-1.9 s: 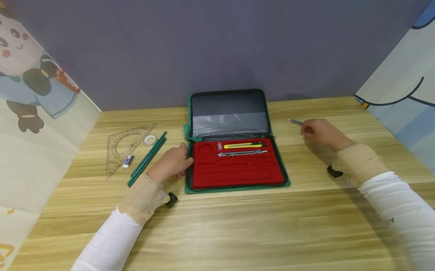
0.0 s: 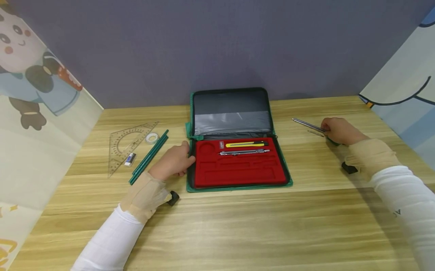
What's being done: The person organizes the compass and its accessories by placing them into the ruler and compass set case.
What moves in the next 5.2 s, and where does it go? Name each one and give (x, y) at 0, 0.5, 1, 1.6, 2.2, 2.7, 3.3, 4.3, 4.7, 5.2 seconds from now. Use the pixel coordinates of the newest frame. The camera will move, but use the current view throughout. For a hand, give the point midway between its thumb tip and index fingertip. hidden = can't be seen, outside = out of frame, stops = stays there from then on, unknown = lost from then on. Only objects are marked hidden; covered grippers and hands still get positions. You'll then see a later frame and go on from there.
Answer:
large silver compass: (314, 126) (314, 127) (313, 125) (307, 127) (297, 129) (286, 133) (266, 139) (250, 155) (248, 157) (247, 158)
right hand: (329, 131) (330, 130) (329, 129) (323, 131) (312, 132) (301, 136) (287, 142) (266, 154) (264, 156) (262, 157)

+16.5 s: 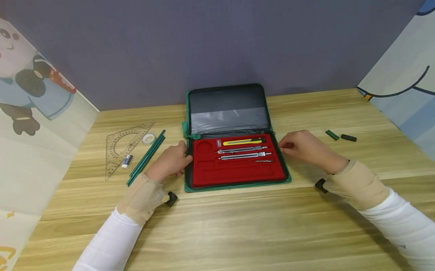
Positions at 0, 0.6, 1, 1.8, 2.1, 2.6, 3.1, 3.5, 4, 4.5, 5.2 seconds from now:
green lead case: (332, 135) (332, 134) (331, 134) (322, 138) (309, 140) (286, 145) (263, 156) (254, 160) (245, 161) (241, 163) (241, 162)
right hand: (284, 150) (322, 134) (336, 136) (327, 140) (313, 142) (290, 147) (267, 158) (257, 161) (249, 162) stops

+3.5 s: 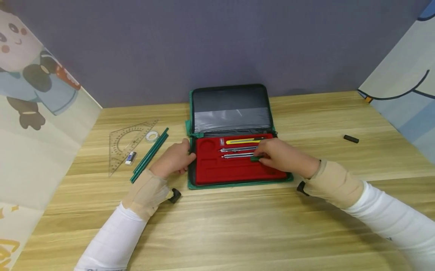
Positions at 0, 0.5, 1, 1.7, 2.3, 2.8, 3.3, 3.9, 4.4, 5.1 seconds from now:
green lead case: (257, 159) (248, 160) (244, 161) stops
right hand: (260, 160) (252, 161) (248, 162) (249, 161) (250, 162) (252, 161) (278, 152) (313, 136) (343, 134) (355, 140)

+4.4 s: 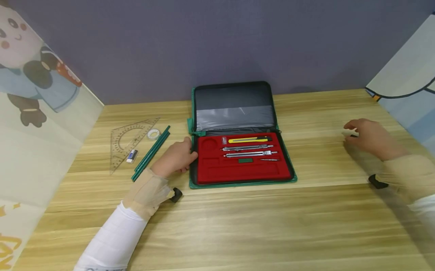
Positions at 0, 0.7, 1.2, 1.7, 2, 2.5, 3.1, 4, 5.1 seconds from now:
black lead case: (355, 136) (357, 138) (346, 141) (324, 143) (308, 146) (287, 151) (258, 152) (235, 160) (226, 162)
right hand: (349, 134) (362, 140) (349, 142) (326, 144) (311, 148) (288, 151) (259, 153) (234, 161) (233, 163)

